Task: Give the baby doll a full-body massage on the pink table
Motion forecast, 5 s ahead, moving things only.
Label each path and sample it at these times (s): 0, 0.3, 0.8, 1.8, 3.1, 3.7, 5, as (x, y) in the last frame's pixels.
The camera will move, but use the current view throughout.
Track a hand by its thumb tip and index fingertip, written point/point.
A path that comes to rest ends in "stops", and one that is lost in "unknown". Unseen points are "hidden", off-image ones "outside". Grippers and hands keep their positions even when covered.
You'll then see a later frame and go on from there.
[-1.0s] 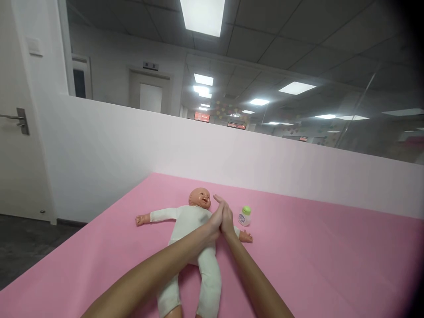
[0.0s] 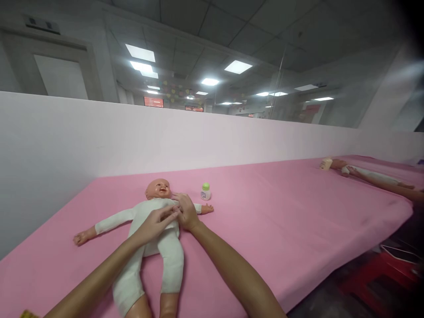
right hand: (174, 207)/(170, 199) (171, 212)/(165, 207) (172, 213)/(166, 209) (166, 218)/(158, 211) (160, 228)/(158, 213) (161, 228)/(160, 211) (160, 230)/(161, 207)

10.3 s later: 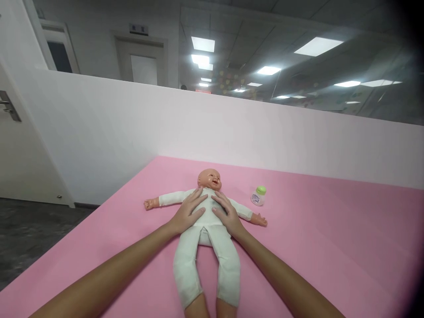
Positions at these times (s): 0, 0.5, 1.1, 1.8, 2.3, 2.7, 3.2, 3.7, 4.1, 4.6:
right hand: (213, 209)/(211, 197) (209, 215)/(211, 196) (210, 216)/(210, 197) (214, 207)/(212, 196) (213, 208)/(210, 196) (215, 208)/(212, 196) (216, 206)/(210, 197) (211, 215)/(213, 195) (217, 206)/(215, 193) (208, 219)/(213, 193)

